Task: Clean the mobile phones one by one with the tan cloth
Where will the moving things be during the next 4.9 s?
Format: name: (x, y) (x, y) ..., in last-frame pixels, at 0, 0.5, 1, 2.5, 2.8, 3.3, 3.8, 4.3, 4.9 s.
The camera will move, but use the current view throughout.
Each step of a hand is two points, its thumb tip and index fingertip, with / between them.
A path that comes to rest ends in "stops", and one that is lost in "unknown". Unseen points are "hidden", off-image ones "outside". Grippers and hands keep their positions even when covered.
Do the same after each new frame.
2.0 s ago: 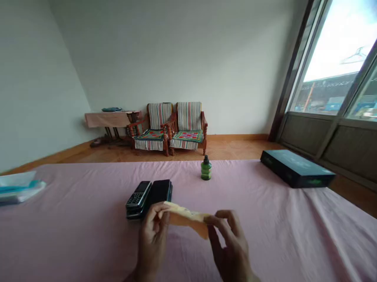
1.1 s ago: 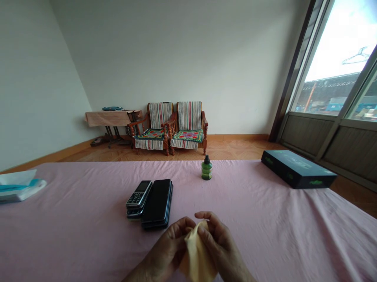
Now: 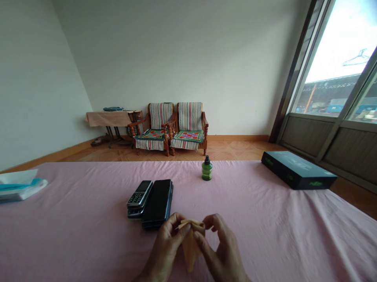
tan cloth: (190, 241) (202, 247) (204, 248) (196, 237) (195, 244) (194, 239) (199, 219) (198, 200) (199, 196)
green spray bottle: (207, 171) (207, 171) (207, 171) (211, 186) (222, 205) (240, 215) (237, 211) (233, 209) (228, 211)
left hand: (191, 224)/(187, 227) (197, 232)/(194, 218) (203, 238)/(206, 230) (192, 229)/(193, 241) (194, 229)/(195, 237) (194, 228)/(195, 234) (197, 206)/(199, 203) (192, 192)/(194, 187) (192, 189)/(193, 183)
right hand: (199, 231)/(203, 232) (207, 220)/(203, 231) (204, 221)/(202, 233) (209, 187)/(212, 178) (221, 205)/(222, 190) (236, 199)/(241, 180) (229, 207)/(235, 187) (229, 207)/(229, 189) (227, 210)/(223, 191)

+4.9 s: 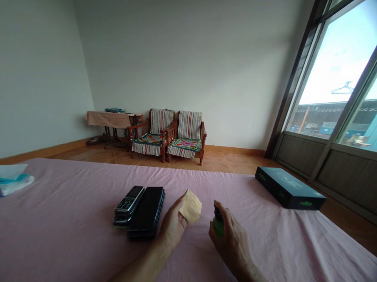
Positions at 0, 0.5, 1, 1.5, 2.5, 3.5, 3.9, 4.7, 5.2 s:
tan cloth: (191, 207) (191, 206) (192, 207) (190, 206) (190, 207) (188, 209) (187, 207) (188, 215) (189, 216)
green spray bottle: (219, 225) (218, 225) (217, 226) (218, 226) (218, 225) (220, 222) (219, 222) (226, 217) (220, 194)
left hand: (184, 199)/(187, 193) (184, 197)/(187, 192) (185, 197)/(190, 193) (183, 197)/(187, 192) (183, 197)/(187, 194) (181, 198)/(185, 195) (180, 198)/(184, 193) (182, 203)/(186, 201) (182, 205)/(184, 202)
right hand: (218, 224)/(215, 204) (218, 225)/(214, 205) (217, 224)/(212, 206) (217, 224)/(213, 206) (218, 223)/(215, 205) (219, 220)/(219, 201) (219, 220)/(218, 200) (220, 208)/(232, 190) (214, 187)/(221, 180)

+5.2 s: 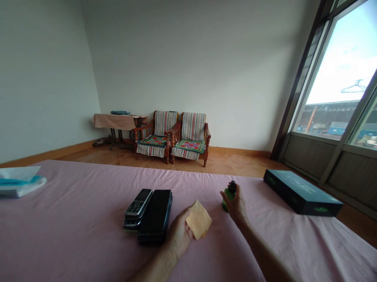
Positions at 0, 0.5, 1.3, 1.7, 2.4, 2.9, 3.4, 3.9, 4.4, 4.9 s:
tan cloth: (199, 220) (208, 227) (237, 215) (202, 236) (209, 280) (219, 253) (220, 245) (218, 245) (217, 246) (229, 235)
black smartphone: (156, 211) (156, 211) (156, 211) (156, 211) (156, 211) (158, 211) (159, 211) (158, 213) (159, 216) (188, 243)
left hand: (190, 208)/(193, 206) (200, 210)/(207, 210) (185, 201)/(209, 202) (189, 201)/(213, 204) (204, 215)/(223, 222) (159, 229)/(162, 223) (161, 230)/(155, 226) (159, 233)/(155, 230) (158, 237)/(155, 230) (184, 269)/(186, 259)
right hand: (223, 190)/(230, 183) (220, 215)/(213, 217) (242, 216)/(239, 220) (207, 241)/(200, 248) (207, 263)/(211, 274) (216, 236)/(218, 248) (221, 230)/(220, 239) (218, 232)/(218, 240) (219, 233)/(218, 241) (233, 226)/(230, 231)

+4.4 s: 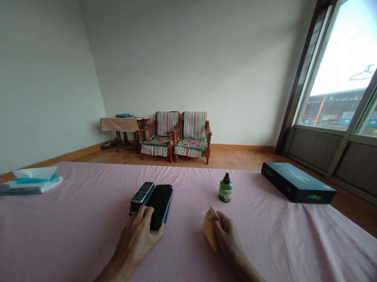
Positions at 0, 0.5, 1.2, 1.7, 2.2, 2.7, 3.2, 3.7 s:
tan cloth: (210, 228) (221, 219) (232, 212) (232, 212) (230, 212) (209, 220) (199, 235) (199, 238)
green spray bottle: (226, 190) (226, 190) (226, 190) (223, 185) (217, 181) (211, 178) stops
black smartphone: (159, 205) (184, 227) (197, 235) stops
left hand: (158, 222)/(156, 216) (179, 246)/(181, 238) (215, 199)/(214, 197) (226, 184)/(225, 180) unknown
right hand: (211, 218)/(211, 224) (224, 211)/(222, 216) (236, 202)/(235, 214) (236, 201)/(233, 213) (233, 201)/(232, 214) (212, 211)/(211, 216) (197, 228)/(196, 229) (196, 228)/(198, 232)

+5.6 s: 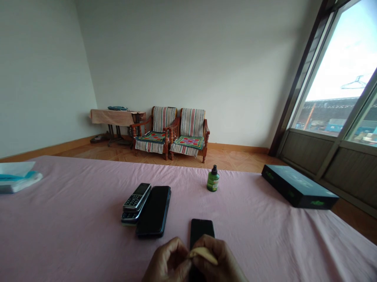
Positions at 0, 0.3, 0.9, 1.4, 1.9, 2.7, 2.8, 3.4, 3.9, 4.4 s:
tan cloth: (203, 255) (208, 243) (197, 230) (195, 230) (195, 229) (195, 231) (199, 228) (219, 237) (208, 241) (207, 242)
black smartphone: (203, 243) (203, 258) (204, 267) (203, 270) (203, 268) (202, 268) (203, 265) (205, 258) (203, 261) (203, 261)
right hand: (193, 253)/(197, 258) (207, 238)/(204, 247) (200, 229)/(197, 242) (200, 231)/(194, 240) (201, 232)/(194, 239) (204, 230)/(198, 237) (205, 230)/(199, 237) (216, 236)/(208, 228) (212, 243)/(200, 232) (209, 242)/(198, 235)

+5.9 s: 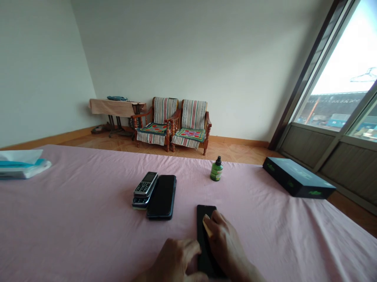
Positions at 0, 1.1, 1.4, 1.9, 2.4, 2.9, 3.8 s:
tan cloth: (207, 226) (203, 214) (201, 215) (198, 213) (216, 211) (217, 226) (215, 227)
right hand: (214, 227)/(205, 229) (210, 215)/(204, 218) (209, 214)/(204, 218) (206, 212)/(201, 217) (222, 214)/(216, 218) (226, 233)/(215, 233) (223, 233)/(215, 237)

